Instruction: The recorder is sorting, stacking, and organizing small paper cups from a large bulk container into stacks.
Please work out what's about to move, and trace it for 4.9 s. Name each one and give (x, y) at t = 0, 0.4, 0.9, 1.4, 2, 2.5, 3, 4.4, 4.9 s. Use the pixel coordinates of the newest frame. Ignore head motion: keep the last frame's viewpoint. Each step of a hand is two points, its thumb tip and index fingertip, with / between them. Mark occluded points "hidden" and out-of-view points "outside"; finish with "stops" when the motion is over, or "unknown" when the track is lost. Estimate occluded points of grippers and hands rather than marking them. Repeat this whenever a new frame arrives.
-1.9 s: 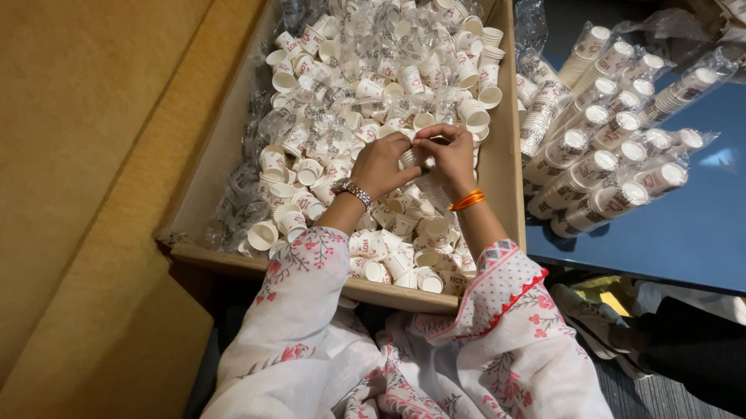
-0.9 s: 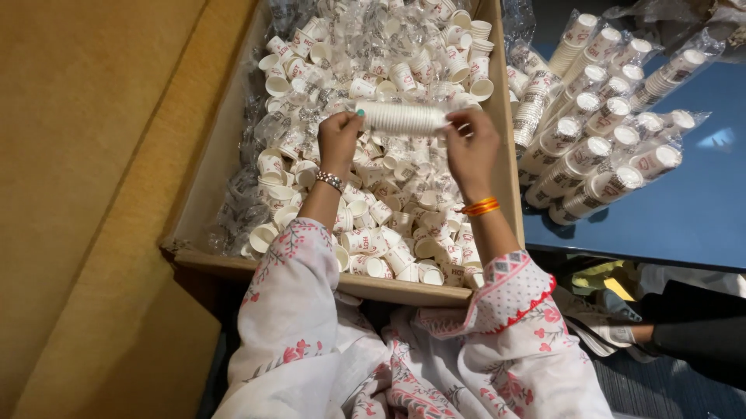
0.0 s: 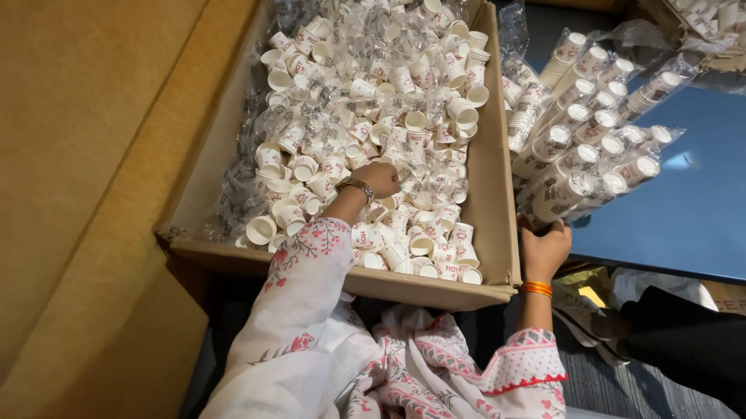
stack of nested white paper cups: hidden hidden hidden (385, 174) (392, 163) (407, 140) (406, 136) (440, 348) (440, 377)
left hand: (395, 186)/(395, 182) (374, 190)/(373, 184) (375, 191)/(371, 182) (386, 202)/(387, 178) (400, 155)/(387, 140) (400, 140)/(380, 149) (396, 140)/(390, 132) (454, 373)/(456, 353) (455, 399)/(454, 380)
right hand: (521, 216)/(548, 217) (525, 233)/(547, 232) (417, 228)/(407, 211) (411, 221)/(402, 208) (395, 184)/(386, 156) (407, 144)/(418, 143) (402, 154)/(408, 143) (576, 312)/(579, 309) unknown

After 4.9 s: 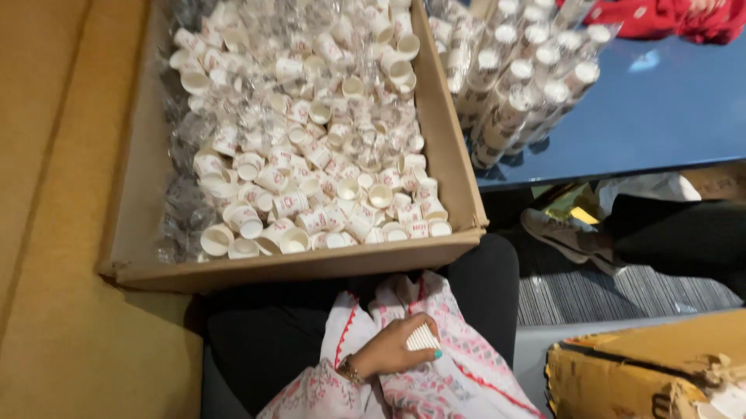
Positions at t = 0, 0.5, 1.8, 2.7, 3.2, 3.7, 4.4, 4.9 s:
stack of nested white paper cups: (421, 340) (395, 328) (276, 254) (206, 189) (290, 124) (334, 145) (314, 132) (322, 141)
small white paper cup: hidden hidden hidden hidden hidden (364, 126) (335, 124) hidden
left hand: (438, 358)/(435, 339) (413, 342)/(408, 322) (296, 253)/(271, 240) (239, 179)/(201, 166) (303, 115)/(283, 109) (349, 149)/(326, 116) (328, 134)/(307, 108) (335, 146)/(311, 120)

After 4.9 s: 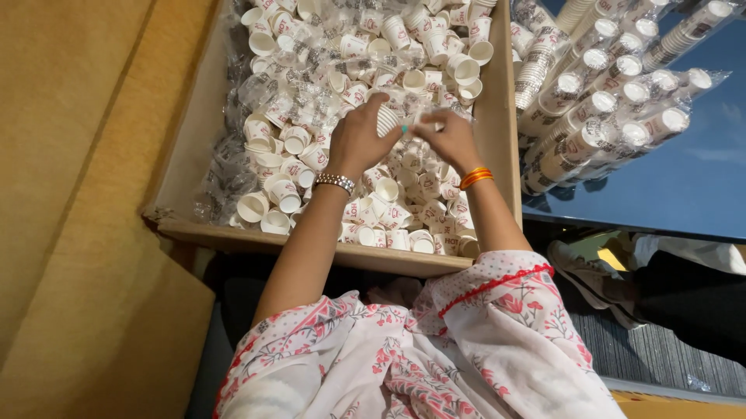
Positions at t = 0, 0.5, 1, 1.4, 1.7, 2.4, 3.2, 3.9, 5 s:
stack of nested white paper cups: (390, 120) (401, 108) (417, 114) (397, 126) (402, 123) (417, 118) (400, 139) (411, 166) (406, 137)
small white paper cup: hidden hidden hidden hidden hidden (368, 139) (398, 90) hidden hidden
left hand: (403, 128)/(386, 95) (415, 118)/(403, 83) (332, 157)/(323, 142) (336, 199)/(345, 173) (342, 132)/(334, 126) (363, 142)/(358, 135) (385, 105)/(386, 90) (397, 226)/(401, 214) (388, 101)/(370, 96)
right hand: (414, 135)/(423, 128) (412, 115)/(408, 92) (407, 123)/(415, 95) (394, 150)/(407, 106) (401, 146)/(408, 107) (406, 145)/(418, 89) (397, 163)/(392, 109) (410, 183)/(375, 140) (399, 149)/(398, 99)

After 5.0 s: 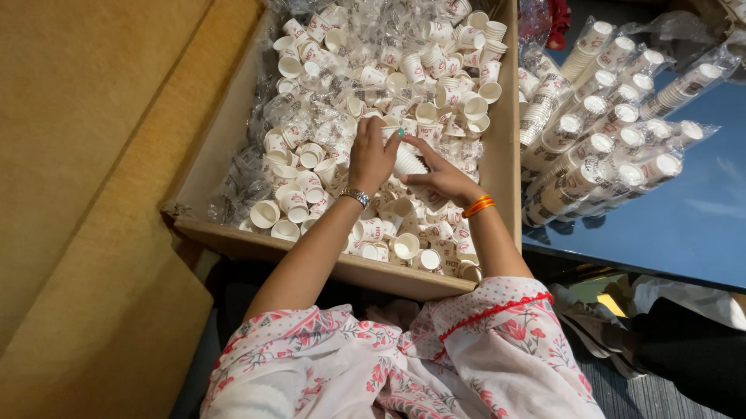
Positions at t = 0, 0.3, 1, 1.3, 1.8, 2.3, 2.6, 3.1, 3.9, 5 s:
stack of nested white paper cups: (411, 166) (415, 162) (421, 160) (411, 162) (424, 149) (415, 160) (420, 144) (406, 151) (417, 147) (409, 151)
small white paper cup: hidden hidden hidden hidden hidden hidden (364, 105) (366, 115) (390, 120) hidden
left hand: (398, 134)/(382, 128) (403, 141)/(400, 144) (368, 163)/(373, 139) (397, 138)/(415, 106) (370, 196)/(365, 178) (399, 216)/(389, 187) (399, 152)/(378, 118) (399, 127)/(372, 122) (373, 112)/(377, 129) (389, 113)/(387, 133)
right hand: (405, 177)/(407, 133) (404, 177)/(409, 129) (417, 181)/(420, 134) (399, 182)/(406, 127) (418, 170)/(422, 124) (414, 181)/(413, 136) (415, 170)/(420, 120) (404, 178)/(404, 125) (414, 169)/(418, 112) (408, 180)/(407, 133)

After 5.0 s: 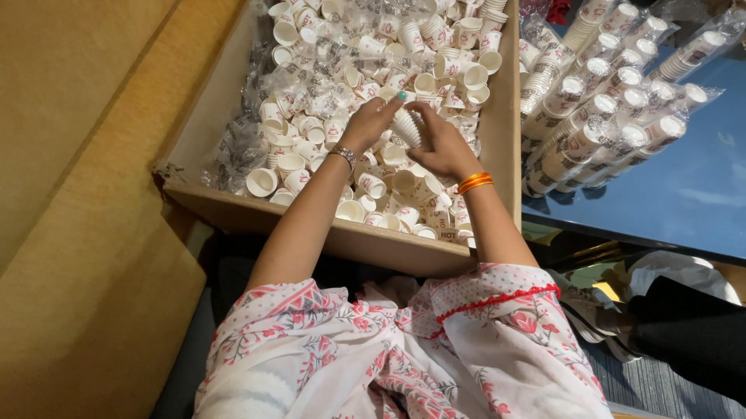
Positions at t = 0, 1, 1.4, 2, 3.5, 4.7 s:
stack of nested white paper cups: (409, 129) (420, 146) (415, 124) (427, 110) (419, 117) (405, 129)
clear plastic sleeve: hidden hidden hidden (281, 85) (396, 60) (385, 76)
left hand: (389, 91)/(387, 113) (407, 123)/(409, 129) (385, 99)/(394, 113) (275, 123)/(286, 113) (375, 101)/(392, 75) (367, 96)/(375, 52)
right hand: (409, 157)/(408, 109) (410, 153)/(408, 107) (423, 126)/(415, 101) (416, 136)/(418, 109) (420, 140)/(406, 115) (411, 143)/(402, 131)

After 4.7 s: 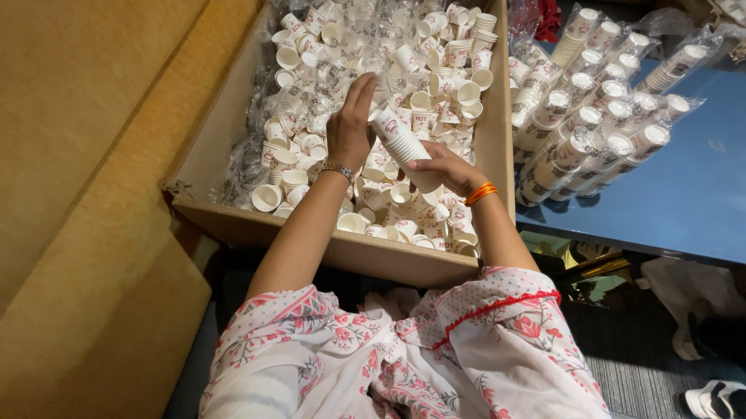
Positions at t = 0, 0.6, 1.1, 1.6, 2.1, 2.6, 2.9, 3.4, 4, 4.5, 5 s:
stack of nested white paper cups: (406, 149) (414, 135) (409, 133) (438, 119) (414, 129) (408, 117) (421, 134) (396, 129) (406, 146) (391, 175) (379, 173)
clear plastic sleeve: (385, 99) (402, 109) (403, 123) (438, 114) (414, 125) (408, 117) (417, 138) (395, 122) (406, 143) (391, 175) (379, 173)
left hand: (368, 118)/(375, 77) (395, 138)/(419, 116) (384, 138)/(406, 107) (425, 165)/(453, 149) (398, 135)/(409, 112) (391, 163)/(401, 144) (394, 150)/(404, 135) (403, 124)/(401, 94) (401, 116)/(394, 104) (396, 119)/(397, 96) (394, 115)/(398, 98)
right hand: (412, 162)/(402, 150) (415, 138)/(419, 132) (421, 148)/(430, 139) (450, 134)/(458, 120) (404, 151)/(416, 108) (410, 156)/(412, 129) (413, 169)/(419, 144) (400, 153)/(410, 107) (401, 154)/(411, 111) (403, 164)/(402, 109) (401, 162)/(390, 127)

